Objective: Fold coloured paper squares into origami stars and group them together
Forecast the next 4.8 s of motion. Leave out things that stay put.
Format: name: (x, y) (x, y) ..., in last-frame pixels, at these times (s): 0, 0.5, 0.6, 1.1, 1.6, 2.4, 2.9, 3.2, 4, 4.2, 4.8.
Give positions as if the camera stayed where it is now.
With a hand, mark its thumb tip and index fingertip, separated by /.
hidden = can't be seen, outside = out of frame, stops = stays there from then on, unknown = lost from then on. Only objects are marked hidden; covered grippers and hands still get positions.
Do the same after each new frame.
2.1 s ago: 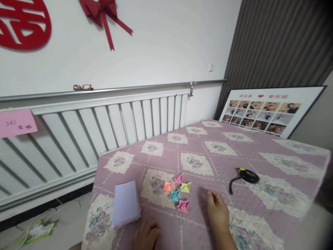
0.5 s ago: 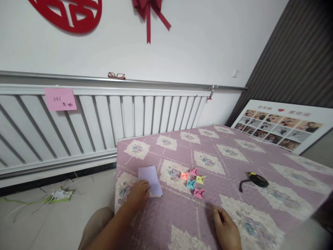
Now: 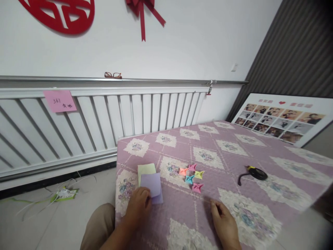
lavender paper sheet: (150, 185) (151, 187) (151, 186) (145, 186) (126, 185) (139, 170) (148, 179) (149, 179) (148, 176) (148, 176) (146, 172)
lavender paper sheet: (158, 198) (156, 201) (156, 201) (152, 196) (152, 196) (174, 205) (176, 208) (176, 208) (176, 209) (176, 209) (177, 205)
stack of coloured paper: (147, 172) (147, 172) (147, 172) (147, 172) (147, 172) (147, 172) (147, 172) (147, 172) (149, 179) stops
left hand: (147, 198)/(151, 199) (146, 199)/(149, 200) (147, 198)/(148, 201) (139, 188)/(141, 192) (118, 189)/(120, 189) (135, 182)/(139, 181) (148, 194)/(151, 188) (147, 191)/(151, 188) (148, 186)/(149, 187) (147, 187)/(150, 187) (144, 182)/(147, 180)
right hand: (211, 202)/(209, 203) (211, 203)/(208, 202) (211, 203)/(208, 203) (209, 203)/(207, 202) (175, 203)/(175, 198) (180, 206)/(180, 205) (183, 209)/(182, 208) (184, 210)/(182, 209) (184, 209)/(183, 210) (182, 208)/(182, 210) (185, 203)/(185, 206)

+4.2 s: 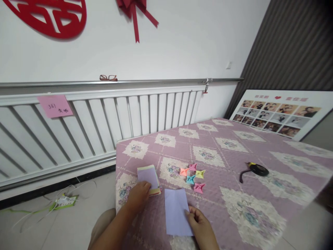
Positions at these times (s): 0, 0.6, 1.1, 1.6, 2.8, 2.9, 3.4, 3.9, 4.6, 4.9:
lavender paper sheet: (148, 178) (146, 174) (144, 171) (142, 169) (148, 179) (147, 177) (165, 228) (170, 248) (169, 238) (169, 237)
lavender paper sheet: (178, 212) (179, 207) (158, 180) (151, 179) (159, 180) (159, 180) hidden hidden hidden hidden
stack of coloured paper: (149, 182) (149, 182) (144, 182) (142, 180) (148, 180) stops
left hand: (147, 190)/(151, 190) (144, 185)/(148, 183) (140, 180)/(143, 179) (137, 176)/(141, 175) (147, 189)/(151, 188) (146, 188)/(150, 187) outside outside (154, 242)/outside (154, 241)/(153, 249)
right hand: (185, 210)/(185, 212) (187, 205)/(187, 209) (165, 174)/(165, 174) (157, 176)/(156, 175) (177, 198)/(175, 196) (179, 202)/(178, 200) outside/(170, 243) outside (181, 243)/(181, 242) (181, 241)/(184, 249)

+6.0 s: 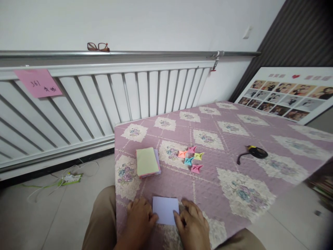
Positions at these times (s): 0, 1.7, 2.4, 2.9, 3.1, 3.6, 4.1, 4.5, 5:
left hand: (151, 213)/(151, 218) (149, 222)/(154, 221) (154, 220)/(156, 216) (155, 220)/(158, 214) (155, 215)/(158, 213) (151, 220)/(156, 222) (152, 215)/(153, 217) (153, 212)/(152, 214) (152, 211)/(151, 214)

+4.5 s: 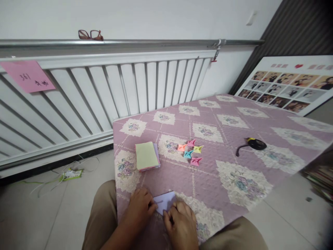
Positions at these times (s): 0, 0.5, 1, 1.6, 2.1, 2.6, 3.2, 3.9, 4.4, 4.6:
lavender paper sheet: (164, 203) (164, 203) (165, 202) (167, 205) (168, 203) (165, 215) (166, 205) (169, 203) (168, 202) (168, 201)
left hand: (153, 203)/(153, 205) (152, 203)/(151, 205) (160, 218)/(163, 210) (152, 211)/(153, 207) (161, 211)/(162, 210) (162, 201)/(160, 205) (156, 206)/(160, 202) (167, 216)/(170, 213) (159, 212)/(163, 214) (159, 210)/(161, 214)
right hand: (168, 211)/(169, 218) (168, 211)/(169, 217) (169, 210)/(166, 211) (169, 223)/(167, 219) (169, 215)/(169, 220) (172, 212)/(172, 220) (173, 204)/(177, 207) (177, 207)/(175, 209) (180, 221)/(173, 216) (176, 215)/(174, 216)

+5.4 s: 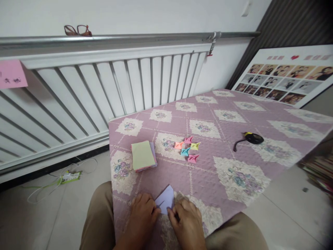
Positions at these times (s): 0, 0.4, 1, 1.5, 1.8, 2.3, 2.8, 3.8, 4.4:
lavender paper sheet: (165, 200) (165, 200) (166, 198) (166, 198) (167, 201) (168, 204) (172, 204) stops
left hand: (155, 207)/(155, 212) (153, 206)/(154, 210) (162, 218)/(168, 209) (161, 218)/(168, 210) (161, 219)/(168, 211) (161, 218)/(168, 212) (167, 212)/(169, 212) (167, 202)/(173, 194) (168, 203)/(172, 192)
right hand: (171, 208)/(173, 214) (172, 207)/(173, 213) (175, 208)/(173, 206) (174, 197)/(173, 181) (171, 192)/(169, 176) (170, 193)/(168, 191) (180, 199)/(179, 197) (177, 203)/(176, 197) (179, 204)/(181, 200)

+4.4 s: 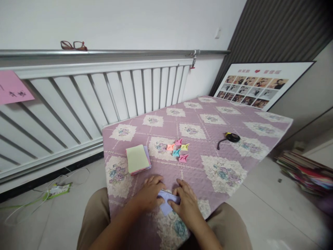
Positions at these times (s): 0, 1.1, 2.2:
left hand: (162, 201)/(166, 190) (161, 199)/(164, 194) (159, 199)/(158, 200)

